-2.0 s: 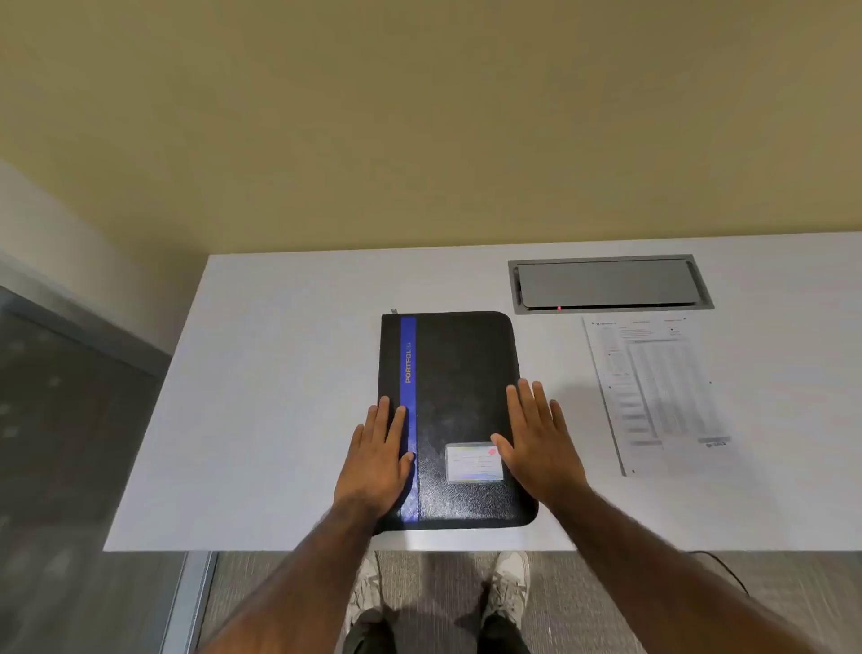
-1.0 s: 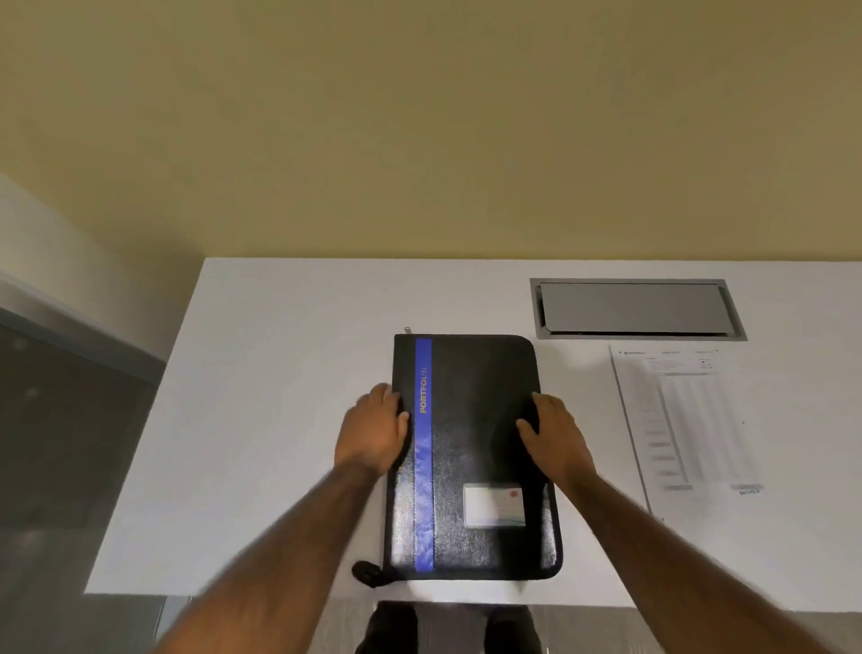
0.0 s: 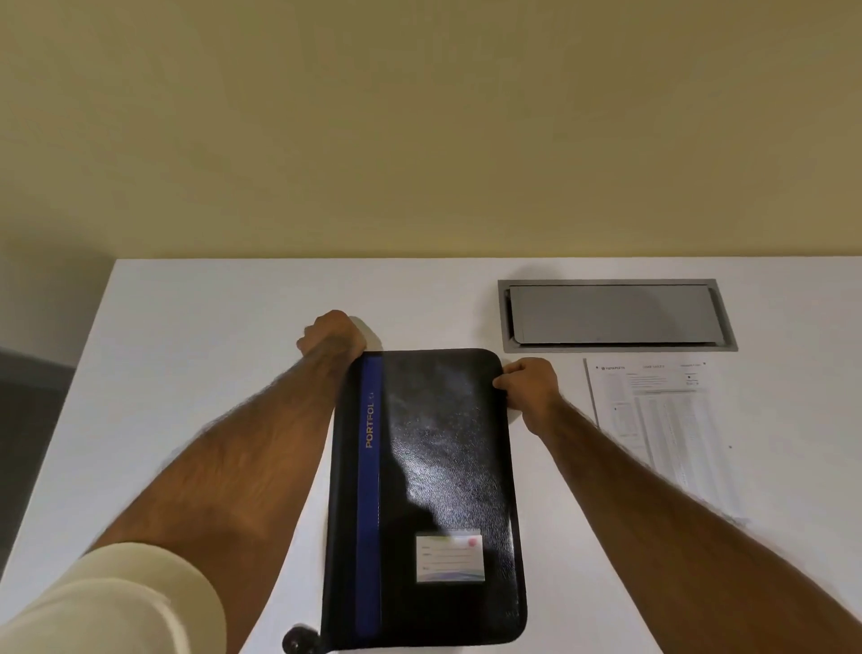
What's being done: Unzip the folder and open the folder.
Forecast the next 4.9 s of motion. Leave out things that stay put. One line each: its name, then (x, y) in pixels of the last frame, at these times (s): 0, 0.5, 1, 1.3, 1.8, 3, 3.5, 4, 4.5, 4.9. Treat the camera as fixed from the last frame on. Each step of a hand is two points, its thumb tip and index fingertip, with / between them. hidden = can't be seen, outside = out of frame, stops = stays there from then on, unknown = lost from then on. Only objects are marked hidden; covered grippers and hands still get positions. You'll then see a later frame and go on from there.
left hand: (354, 346)/(338, 336) (366, 333)/(352, 322) (389, 333)/(386, 322) (446, 334)/(440, 323) (516, 352)/(506, 354) (474, 353)/(475, 347) (469, 351)/(475, 350) (502, 513)/(522, 510) (499, 510)/(512, 507) (504, 512)/(529, 485)
right hand: (498, 386)/(498, 380) (501, 386)/(504, 381) (510, 385)/(508, 383) (502, 384)/(500, 383) (512, 372)/(504, 376) (526, 417)/(515, 416) (530, 530)/(518, 525) (540, 538)/(527, 525) (546, 608)/(534, 602) outside/(515, 639)

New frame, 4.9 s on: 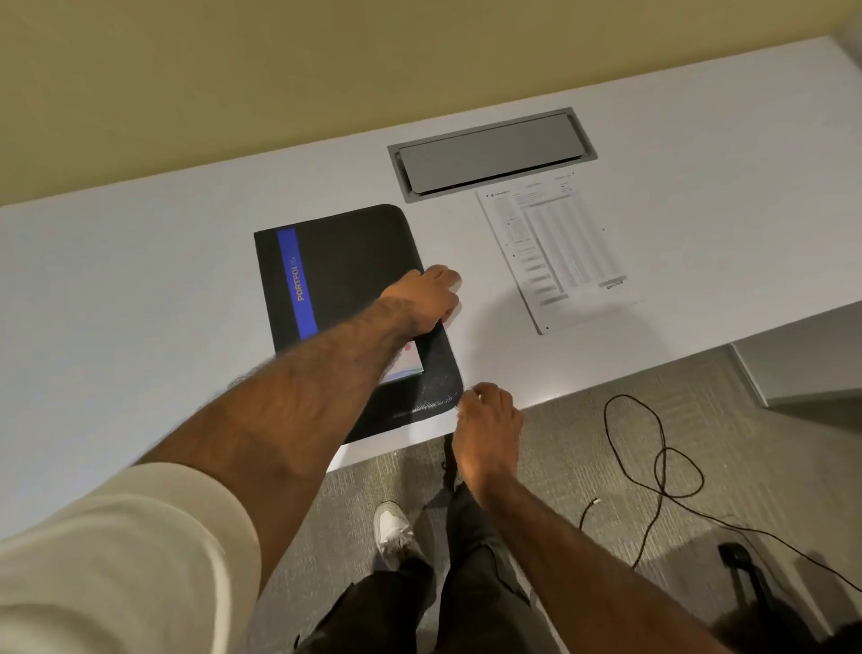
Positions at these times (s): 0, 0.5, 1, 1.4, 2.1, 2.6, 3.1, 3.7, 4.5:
black zippered portfolio folder with blue stripe: (357, 318) (358, 318) (350, 318) (350, 319) (354, 317) (354, 317) (346, 315) (308, 341) (268, 348)
left hand: (429, 313)/(447, 293) (416, 349)/(410, 346) (444, 421)/(427, 437) (437, 417)/(434, 439) (385, 444)/(387, 453) (302, 470)/(304, 481) (315, 467)/(258, 445) (190, 410)/(172, 377) (35, 485)/(23, 465)
right hand: (466, 424)/(461, 406) (456, 395)/(456, 399) (449, 365)/(446, 370) (445, 380)/(446, 372) (447, 380)/(447, 372) (443, 375)/(442, 371) (413, 361)/(422, 360) (217, 367)/(226, 369) (397, 404)/(385, 350)

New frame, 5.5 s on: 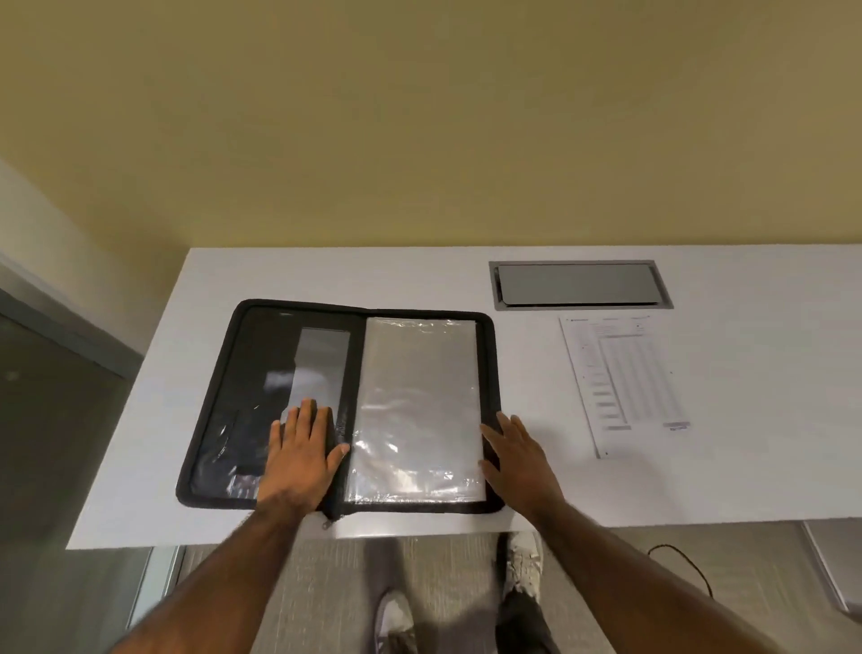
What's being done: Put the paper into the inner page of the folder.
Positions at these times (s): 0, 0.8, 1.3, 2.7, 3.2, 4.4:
white printed paper sheets: (628, 382) (628, 382) (628, 382) (656, 334) (685, 304) (679, 313)
left hand: (346, 441)/(319, 403) (605, 383)/(577, 328) (601, 400)/(582, 340) (630, 313)/(614, 313) (665, 287)/(662, 274) (670, 292)/(652, 282)
right hand: (480, 459)/(485, 423) (649, 361)/(651, 333) (652, 354)/(654, 315) (708, 325)/(696, 307) (720, 306)/(727, 285) (727, 317)/(718, 293)

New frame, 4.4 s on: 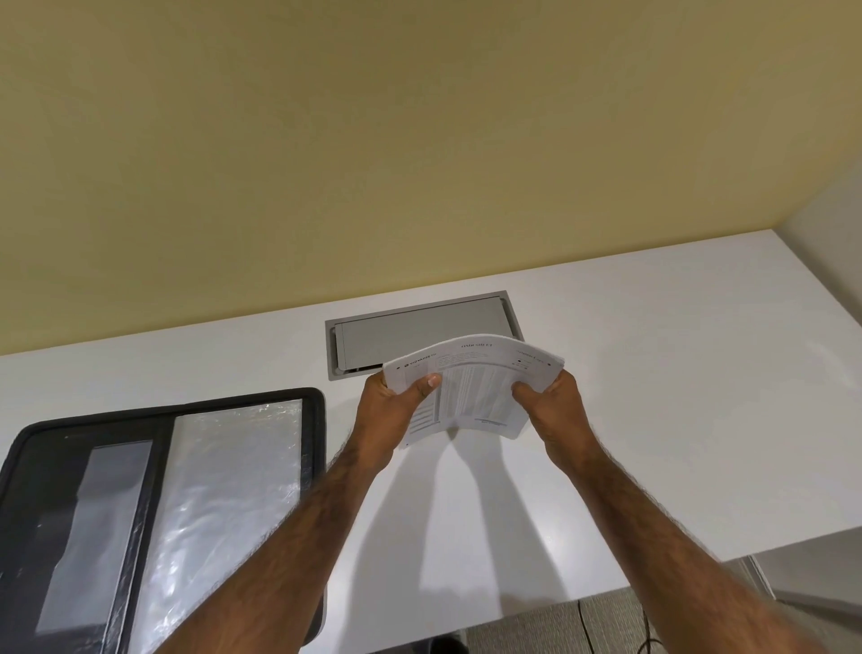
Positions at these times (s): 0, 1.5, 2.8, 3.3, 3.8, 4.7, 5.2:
white printed paper sheets: (470, 388) (272, 359) (223, 295) (187, 319) (182, 336) (205, 347) (211, 349)
left hand: (439, 377)/(431, 360) (196, 419)/(195, 403) (195, 424)/(201, 434) (189, 418)/(194, 428) (228, 421)/(220, 428) (250, 399)/(253, 406) (241, 418)/(242, 428)
right hand: (515, 390)/(508, 359) (326, 342)/(314, 343) (271, 286)/(270, 290) (230, 296)/(232, 297) (224, 317)/(227, 319) (248, 336)/(255, 338) (251, 335)/(255, 338)

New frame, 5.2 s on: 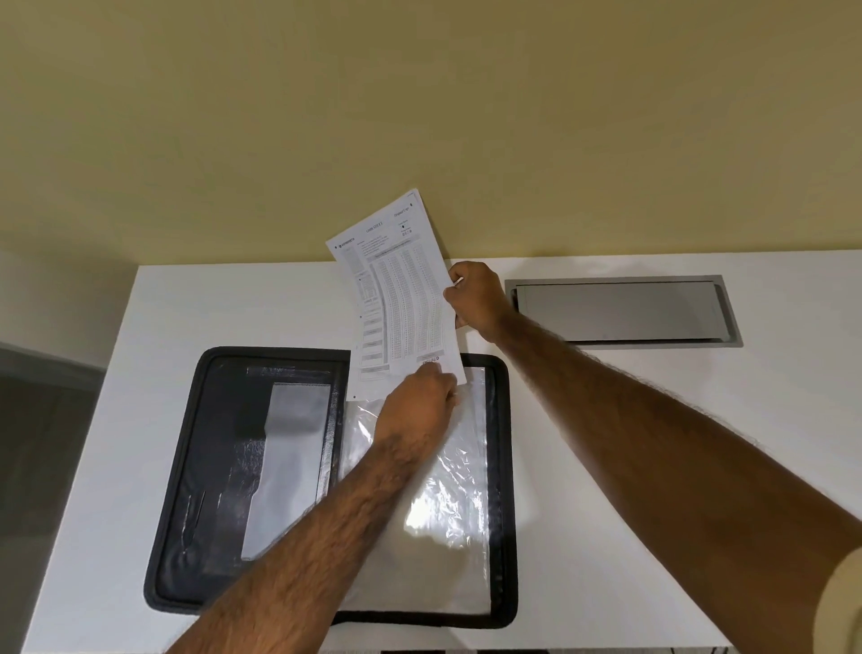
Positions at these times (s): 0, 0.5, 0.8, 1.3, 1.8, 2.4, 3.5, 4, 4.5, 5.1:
white printed paper sheets: (400, 299) (401, 298) (405, 294) (406, 294) (412, 299) (418, 301) (424, 321) (426, 364) (427, 388) (426, 434)
left hand: (454, 390)/(450, 399) (463, 394)/(459, 379) (460, 379)/(458, 367) (460, 374)/(468, 379) (471, 368)/(470, 362) (475, 363)/(474, 364) (461, 343)/(465, 354) (442, 375)/(453, 381) (442, 374)/(458, 384) (444, 355)/(455, 367)
right hand: (454, 293)/(455, 296) (454, 285)/(449, 285) (462, 284)/(456, 281) (464, 294)/(461, 295) (469, 305)/(469, 304) (482, 303)/(478, 301) (476, 325)/(477, 321) (478, 371)/(474, 354) (477, 296)/(466, 278) (478, 343)/(452, 339)

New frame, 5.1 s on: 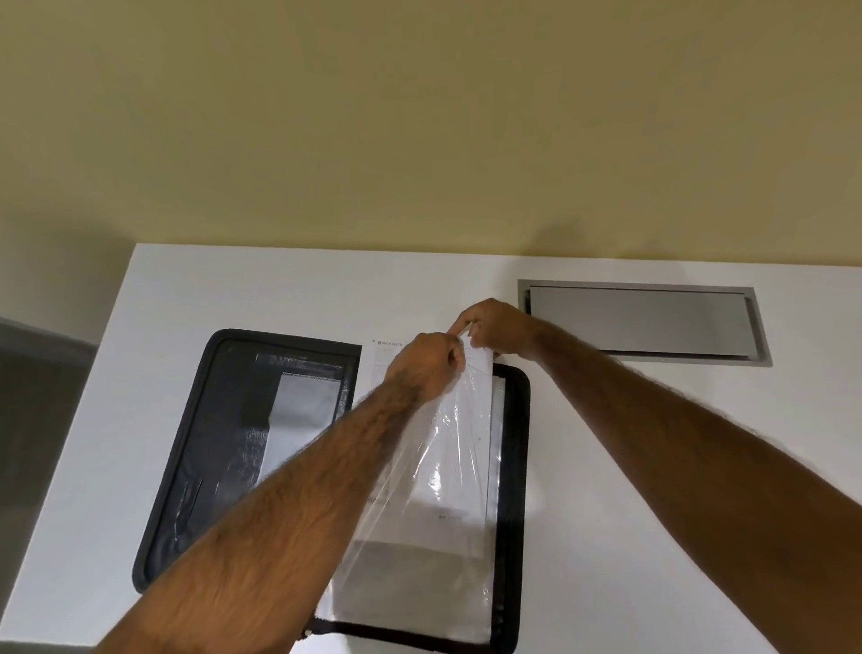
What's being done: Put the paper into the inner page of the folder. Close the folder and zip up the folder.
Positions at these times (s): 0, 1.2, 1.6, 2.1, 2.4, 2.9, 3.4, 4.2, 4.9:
black zippered portfolio folder with blue stripe: (337, 476) (340, 484) (341, 489) (349, 499) (340, 501) (337, 488) (296, 542) (313, 648) (442, 519)
white printed paper sheets: (424, 438) (423, 503) (425, 504) (427, 507) (422, 510) (422, 510) (422, 510) (422, 510) hidden
left hand: (449, 356)/(459, 370) (427, 391)/(411, 362) (390, 470)/(359, 457) (383, 485)/(373, 472) (334, 495)/(339, 492) (173, 506)/(149, 504) (48, 485)/(131, 500) (175, 598)/(295, 504) (354, 614)/(343, 534)
right hand: (485, 346)/(458, 340) (475, 389)/(476, 392) (500, 411)/(499, 409) (485, 458)/(486, 415) (475, 526)/(491, 466) (442, 521)/(478, 488) (263, 513)/(316, 465) (233, 553)/(256, 478) (517, 597)/(512, 574)

